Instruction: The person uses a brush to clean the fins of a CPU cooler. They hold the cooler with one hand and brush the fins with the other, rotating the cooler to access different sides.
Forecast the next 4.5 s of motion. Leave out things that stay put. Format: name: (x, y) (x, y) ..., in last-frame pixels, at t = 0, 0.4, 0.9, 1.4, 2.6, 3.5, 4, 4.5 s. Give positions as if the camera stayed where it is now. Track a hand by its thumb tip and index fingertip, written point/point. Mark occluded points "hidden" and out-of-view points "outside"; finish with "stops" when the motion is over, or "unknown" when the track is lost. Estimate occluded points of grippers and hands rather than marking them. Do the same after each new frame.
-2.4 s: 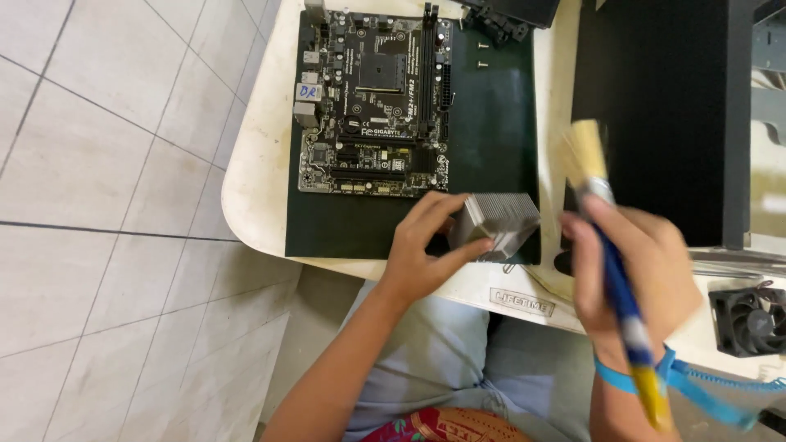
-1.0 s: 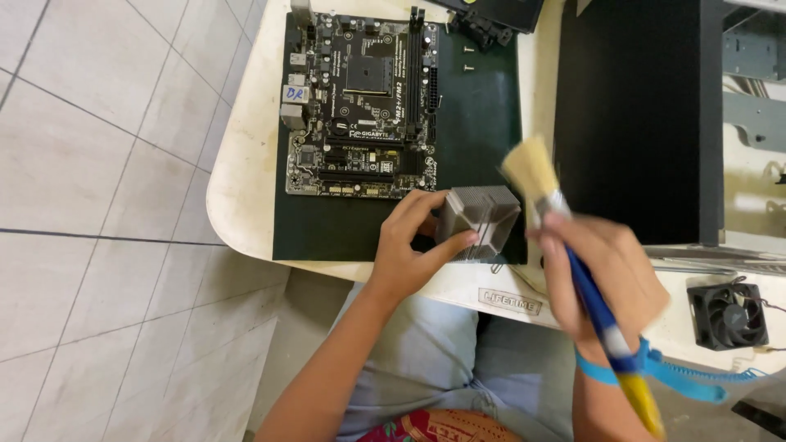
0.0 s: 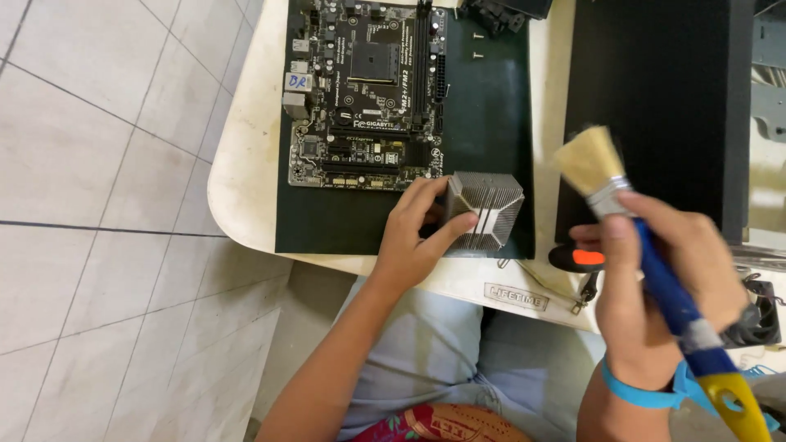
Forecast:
finned aluminium CPU heatsink: (484, 212) (484, 213) (494, 224) (488, 248) (486, 231) (492, 240) (496, 249) (504, 260)
blue and yellow paintbrush: (663, 289) (564, 274) (648, 308) (665, 279) (606, 230) (659, 267) (652, 263) (666, 294)
left hand: (471, 215)/(461, 183) (477, 225)/(464, 186) (486, 246)/(474, 204) (483, 266)/(491, 228) (476, 259)/(468, 215) (481, 265)/(472, 224) (488, 272)/(479, 232) (488, 280)/(486, 245)
right hand: (618, 211)/(625, 200) (512, 232)/(507, 212) (576, 258)/(578, 241) (608, 258)/(622, 250) (536, 202)/(557, 217) (573, 229)/(583, 232) (559, 244)/(565, 225) (592, 263)/(593, 224)

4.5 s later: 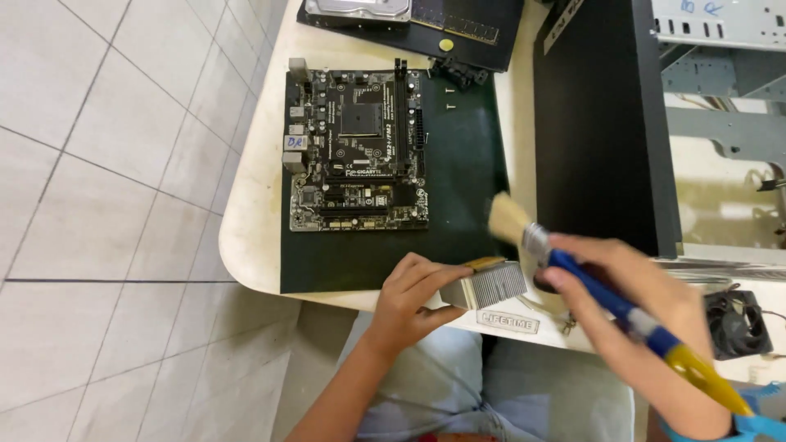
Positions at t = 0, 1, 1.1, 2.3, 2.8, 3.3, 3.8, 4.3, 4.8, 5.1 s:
finned aluminium CPU heatsink: (484, 285) (492, 291) (493, 297) (490, 292) (489, 290) (486, 285) (489, 287) (485, 282) (483, 275) (474, 268)
blue and yellow paintbrush: (610, 303) (581, 395) (590, 400) (653, 374) (651, 375) (622, 370) (606, 368) (615, 346) (643, 382) (619, 343)
left hand: (472, 304)/(466, 272) (475, 315)/(476, 291) (480, 307)/(481, 297) (472, 312)/(477, 285) (476, 309)/(482, 285) (473, 298)/(471, 272) (472, 309)/(475, 278) (473, 298)/(469, 269) (471, 296)/(464, 264) (473, 288)/(458, 256)
right hand: (547, 281)/(545, 247) (574, 399)/(569, 374) (583, 407)/(571, 373) (602, 358)/(593, 323) (612, 355)/(603, 336) (578, 349)/(575, 318) (545, 336)/(535, 317) (558, 336)/(539, 299) (573, 368)/(557, 369) (560, 312)/(553, 293)

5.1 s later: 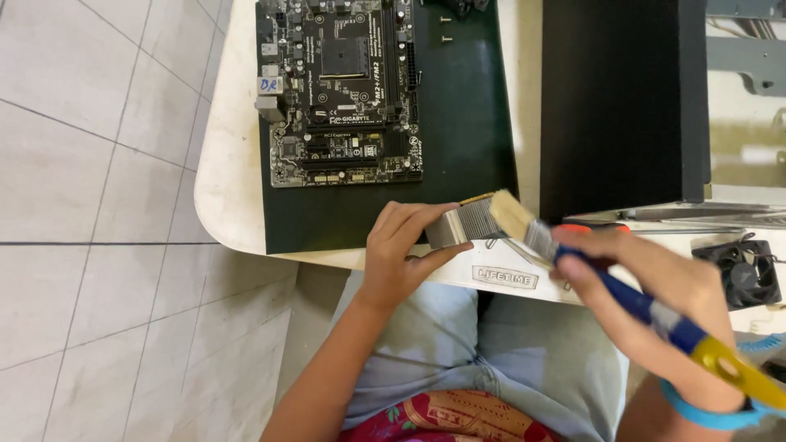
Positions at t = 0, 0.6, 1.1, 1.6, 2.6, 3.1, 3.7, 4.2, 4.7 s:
finned aluminium CPU heatsink: (469, 221) (445, 234) (459, 227) (440, 194) (441, 197) (442, 193) (461, 194) (460, 189) (457, 189)
blue and yellow paintbrush: (629, 298) (585, 257) (535, 237) (664, 296) (612, 293) (617, 286) (572, 289) (535, 295) (562, 300)
left hand: (469, 243)/(452, 207) (429, 262)/(405, 215) (453, 254)/(444, 189) (442, 215)/(425, 173) (437, 232)/(406, 183) (426, 221)/(402, 182) (429, 208)/(432, 189) (423, 206)/(423, 187) (417, 209)/(419, 186)
right hand: (564, 266)/(557, 245) (504, 266)/(570, 239) (482, 255)/(512, 225) (651, 355)/(590, 304) (581, 328)/(604, 309) (628, 299)/(609, 293) (535, 274)/(539, 253) (505, 285)/(500, 252) (518, 292)/(506, 259)

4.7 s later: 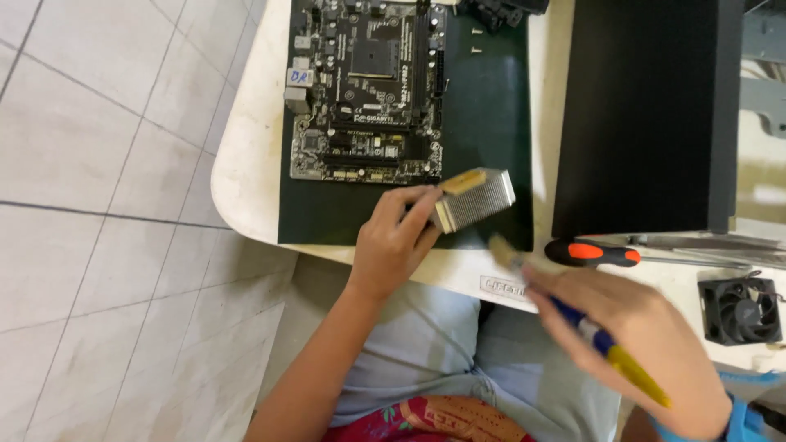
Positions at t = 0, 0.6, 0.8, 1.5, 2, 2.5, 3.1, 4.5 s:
blue and yellow paintbrush: (575, 319) (563, 292) (612, 305) (622, 301) (573, 288) (560, 307) (570, 309) (451, 338)
right hand: (531, 308)/(521, 273) (526, 288)/(518, 253) (551, 285)/(548, 250) (571, 280)/(560, 234) (544, 282)/(540, 245) (512, 297)/(506, 253) (511, 294)/(496, 254) (451, 357)/(450, 332)

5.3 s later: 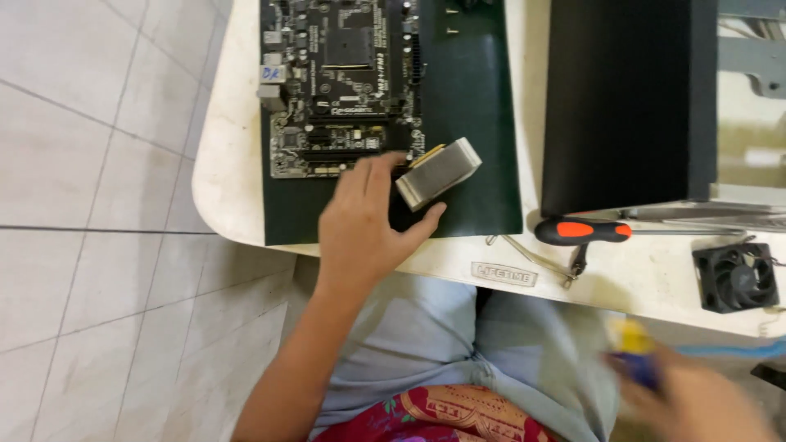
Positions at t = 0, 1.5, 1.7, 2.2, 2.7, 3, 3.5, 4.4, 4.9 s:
finned aluminium CPU heatsink: (438, 173) (470, 180) (462, 176) (455, 172) (458, 173) (461, 176) (461, 174) (467, 148) (470, 148)
blue and yellow paintbrush: (626, 356) (616, 334) (523, 287) (514, 286) (575, 296) (536, 296) (597, 260) (550, 229) (546, 247)
left hand: (439, 202)/(400, 160) (448, 197)/(446, 172) (444, 197)/(435, 168) (433, 200)/(421, 174) (432, 193)/(422, 170) (435, 200)/(425, 177) (434, 193)/(426, 175) (439, 169)/(437, 148) (444, 166)/(438, 145)
right hand: (620, 378)/(639, 372) (595, 344)/(581, 310) (493, 273)/(496, 246) (486, 259)/(481, 241) (520, 274)/(522, 245) (501, 278)/(495, 256) (568, 249)/(551, 231) (521, 210)/(517, 203) (524, 231)/(520, 226)

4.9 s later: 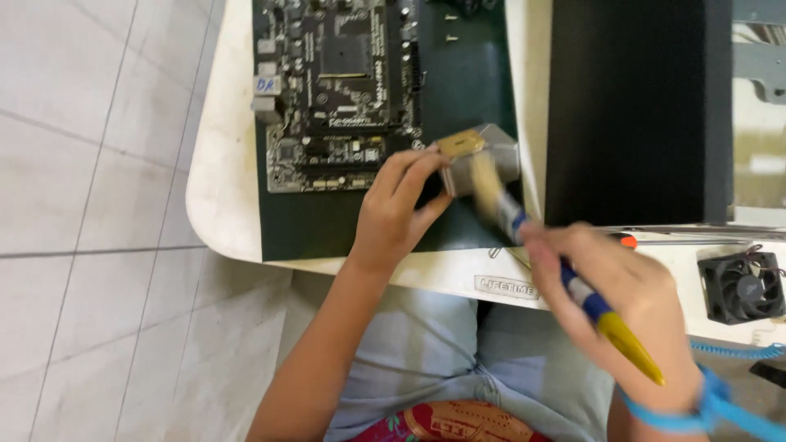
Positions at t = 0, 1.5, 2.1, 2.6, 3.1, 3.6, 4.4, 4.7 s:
blue and yellow paintbrush: (559, 268) (608, 253) (596, 260) (574, 265) (615, 256) (599, 291) (589, 284) (606, 294)
left hand: (449, 178)/(444, 158) (448, 175)/(449, 149) (450, 177)/(449, 154) (447, 179)/(452, 157) (446, 183)/(454, 166) (455, 189)/(463, 190) stops
right hand: (535, 251)/(531, 245) (556, 215)/(563, 187) (549, 226)/(548, 195) (530, 239)/(527, 207) (548, 213)/(547, 195) (548, 253)/(550, 228) (538, 250)/(539, 228) (562, 266)/(562, 232)

